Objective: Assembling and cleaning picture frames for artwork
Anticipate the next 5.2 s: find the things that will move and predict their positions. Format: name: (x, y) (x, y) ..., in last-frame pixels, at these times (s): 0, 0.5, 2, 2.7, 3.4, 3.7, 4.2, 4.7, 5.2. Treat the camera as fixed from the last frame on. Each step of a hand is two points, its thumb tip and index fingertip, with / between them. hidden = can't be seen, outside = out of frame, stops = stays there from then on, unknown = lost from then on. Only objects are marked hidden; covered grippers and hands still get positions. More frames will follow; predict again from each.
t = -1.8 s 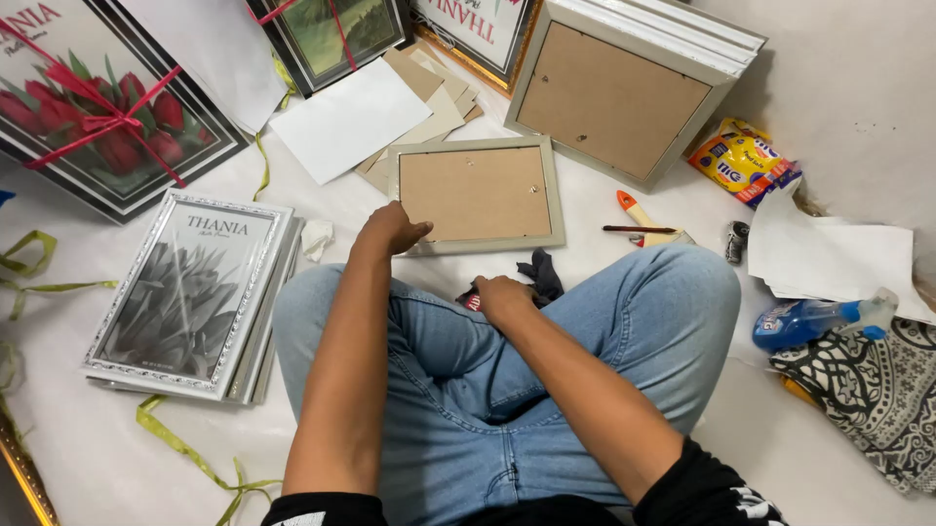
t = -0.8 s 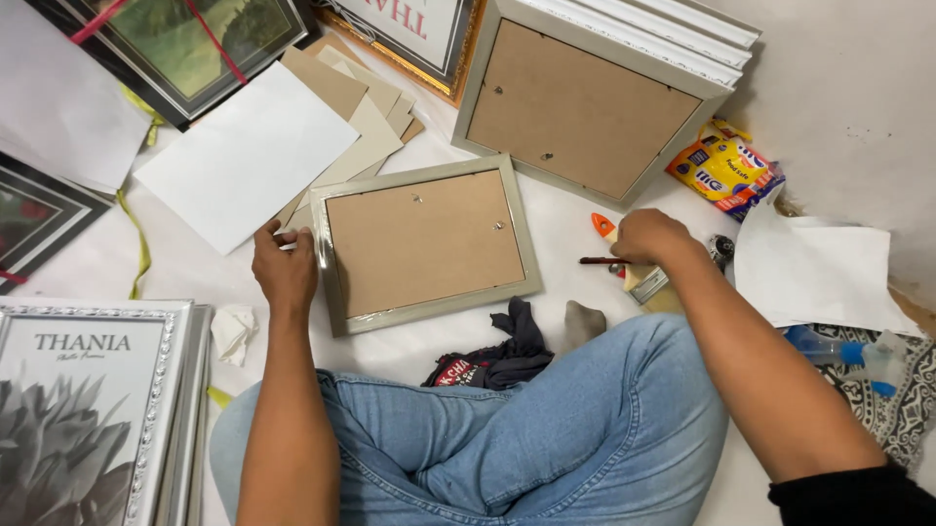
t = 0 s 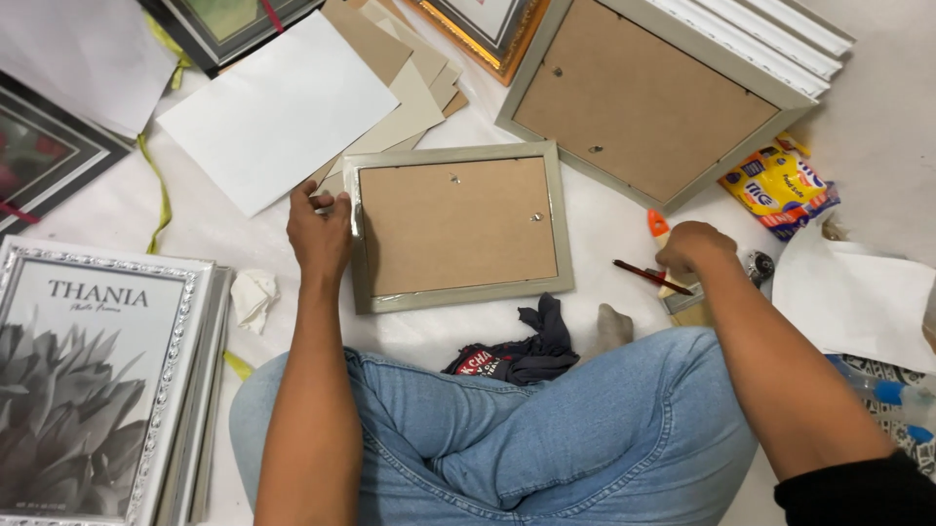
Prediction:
paintbrush with orange-tipped handle: (677, 278) (575, 206) (574, 234) (379, 178) (422, 288) (581, 231) (583, 213) (437, 167) (490, 175)
left hand: (345, 199)/(315, 187) (365, 214)/(331, 201) (373, 236)/(346, 227) (340, 214)/(344, 227) (345, 212)/(343, 223) (350, 216)/(342, 224) (356, 213)/(342, 221) (348, 209)/(342, 223) (340, 210)/(345, 221)
right hand: (657, 261)/(684, 251) (588, 195)/(586, 190) (584, 229)/(587, 242) (391, 188)/(399, 184) (443, 287)/(440, 273) (590, 228)/(587, 220) (593, 206)/(591, 205) (439, 177)/(453, 176) (504, 165)/(508, 166)

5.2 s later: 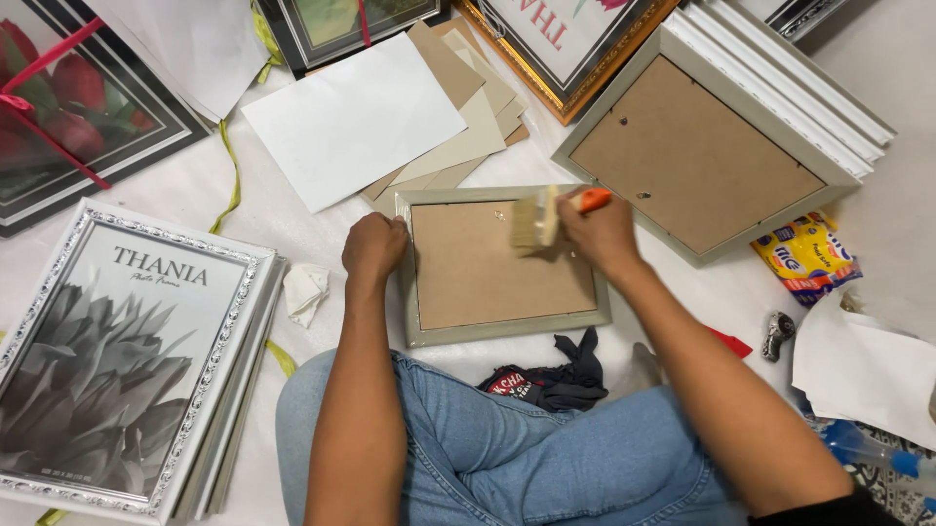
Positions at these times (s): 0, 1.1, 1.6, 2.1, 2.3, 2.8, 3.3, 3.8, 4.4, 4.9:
paintbrush with orange-tipped handle: (557, 213) (670, 296) (673, 306) stops
left hand: (396, 224)/(393, 235) (410, 242)/(391, 238) (420, 273)/(394, 263) (418, 271)/(397, 249) (414, 271)/(398, 249) (415, 230)/(385, 229) (415, 227)/(393, 227) (428, 242)/(402, 224) (461, 328)/(453, 312) (468, 342)/(453, 320)
right hand: (562, 206)/(563, 207) (612, 269)/(617, 248) (589, 259)/(601, 252) (587, 268)/(607, 260) (589, 267)/(608, 258) (566, 214)/(564, 193) (567, 211)/(562, 197) (565, 371)/(561, 335) (561, 325)/(558, 318) (554, 319)/(555, 318)

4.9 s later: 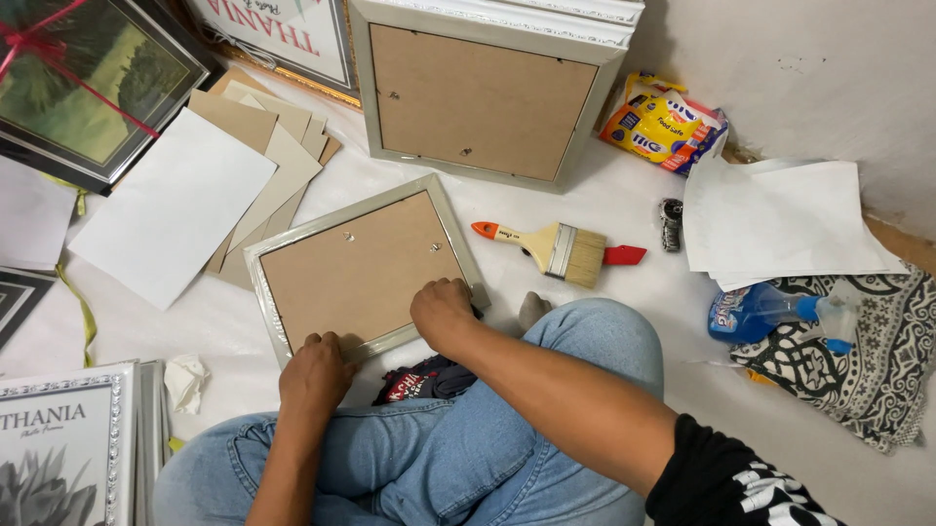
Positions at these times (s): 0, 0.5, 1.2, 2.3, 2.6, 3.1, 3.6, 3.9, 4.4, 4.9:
grey-beige picture frame: (364, 275) (361, 275) (370, 277) (359, 282) (357, 281) (359, 287) (359, 290) (360, 293) (359, 297) (344, 302)
brown backing board: (364, 275) (361, 274) (370, 277) (359, 282) (357, 281) (358, 288) (357, 292) (356, 293) (352, 289) (266, 225)
left hand: (353, 371)/(332, 357) (347, 365)/(332, 357) (287, 258)/(275, 236) (278, 246)/(263, 245) (281, 271)/(245, 233) (259, 323)/(227, 305) (256, 320)/(240, 305) (255, 323)/(240, 310) (250, 312)/(237, 320) (181, 305)/(186, 288)
right hand: (436, 312)/(437, 310) (429, 316)/(432, 318) (428, 318)/(432, 318) (407, 313)/(417, 318) (416, 301)/(426, 305) (436, 259)/(445, 254) (434, 260)/(441, 261) (431, 261)/(438, 259) (408, 230)/(407, 231) (437, 172)/(426, 190)

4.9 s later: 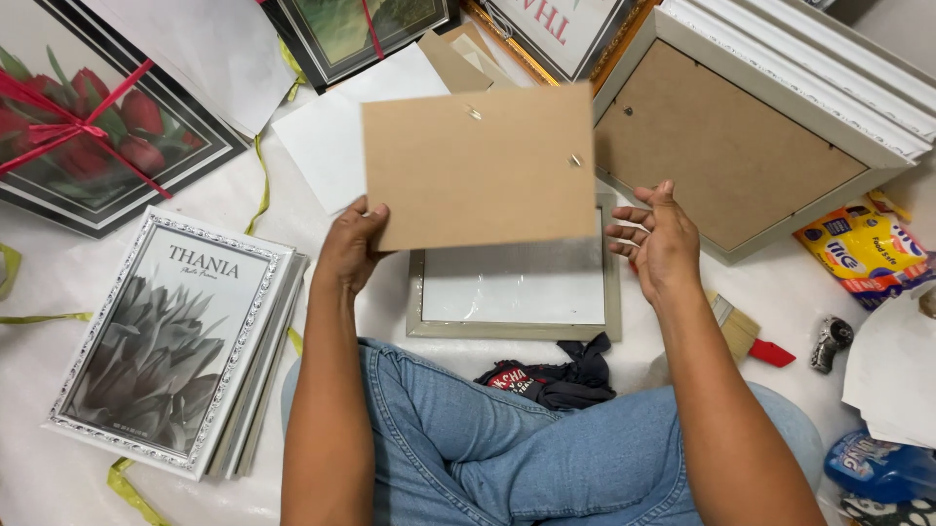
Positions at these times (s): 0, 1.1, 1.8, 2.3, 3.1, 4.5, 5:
grey-beige picture frame: (513, 267) (513, 267) (517, 258) (518, 257) (515, 256) (489, 248) (485, 246)
brown backing board: (480, 167) (356, 150) stops
white paper insert sheet: (513, 278) (513, 278) (513, 278) (513, 278) (516, 254) (480, 243) (487, 173)
clear plastic film: (505, 285) (505, 285) (524, 254) (512, 283) (510, 355) stops
left hand: (383, 206)/(386, 193) (405, 216)/(367, 178) (422, 223)/(402, 213) (418, 219)/(397, 214) (425, 228)/(409, 240) (410, 219)/(381, 217) (401, 207)/(404, 203)
right hand: (675, 182)/(639, 193) (574, 266)/(582, 248) (575, 260)/(574, 247) (558, 304)/(541, 304) (586, 265)/(612, 251) (552, 253)/(545, 238) (597, 208)/(613, 179)

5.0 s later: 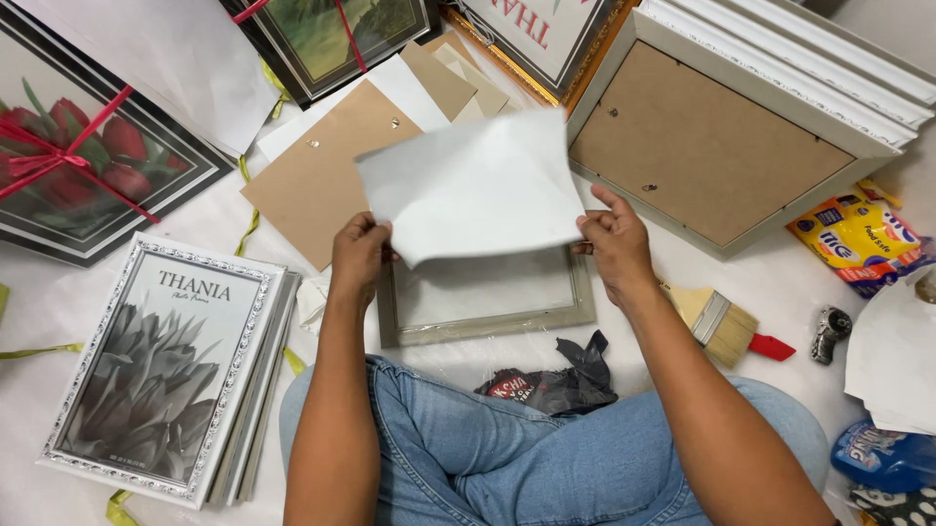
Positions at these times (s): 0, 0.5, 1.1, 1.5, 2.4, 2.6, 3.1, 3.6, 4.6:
grey-beige picture frame: (484, 281) (484, 281) (484, 281) (484, 281) (467, 255) (470, 254) (480, 257) stops
paintbrush with orange-tipped handle: (695, 308) (695, 308) (672, 309) (679, 302) (405, 273) (433, 280) (566, 248) (535, 237) (476, 275)
white paper insert sheet: (471, 190) (333, 119) (323, 146) (309, 133) (312, 152) stops
left hand: (387, 226)/(390, 221) (367, 194)/(327, 186) (342, 216)/(278, 222) (342, 199)/(284, 206) (386, 258)/(373, 242) (386, 259)/(371, 242) (397, 270)/(362, 238) (408, 343)/(365, 247) (404, 334)/(367, 246)
right hand: (582, 220)/(597, 190) (584, 226)/(583, 217) (639, 283)/(655, 277) (655, 292)/(669, 273) (425, 270)/(425, 260) (452, 277)/(452, 265) (578, 250)/(577, 237) (536, 249)/(531, 228) (480, 287)/(472, 271)

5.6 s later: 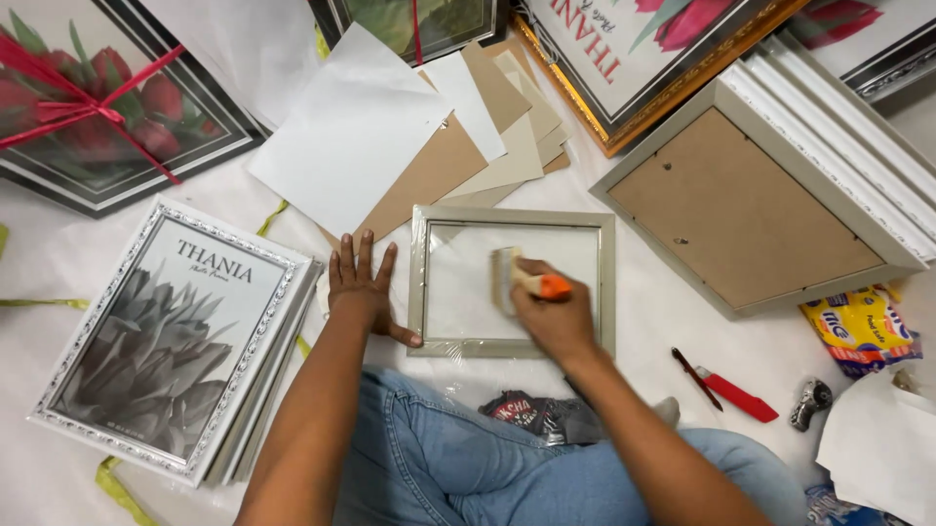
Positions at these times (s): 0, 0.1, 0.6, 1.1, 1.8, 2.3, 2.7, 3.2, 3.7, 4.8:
paintbrush with orange-tipped handle: (525, 282) (468, 295) (599, 296) (582, 306) (540, 295) (456, 290) (620, 285) (497, 312) (544, 299) (479, 257)
right hand: (515, 293)/(515, 267) (457, 306)/(456, 278) (588, 304)/(589, 280) (577, 316)/(578, 292) (534, 302)/(532, 281) (450, 303)/(446, 272) (618, 291)/(617, 271) (494, 324)/(489, 299) (536, 306)/(534, 284) (472, 264)/(477, 241)

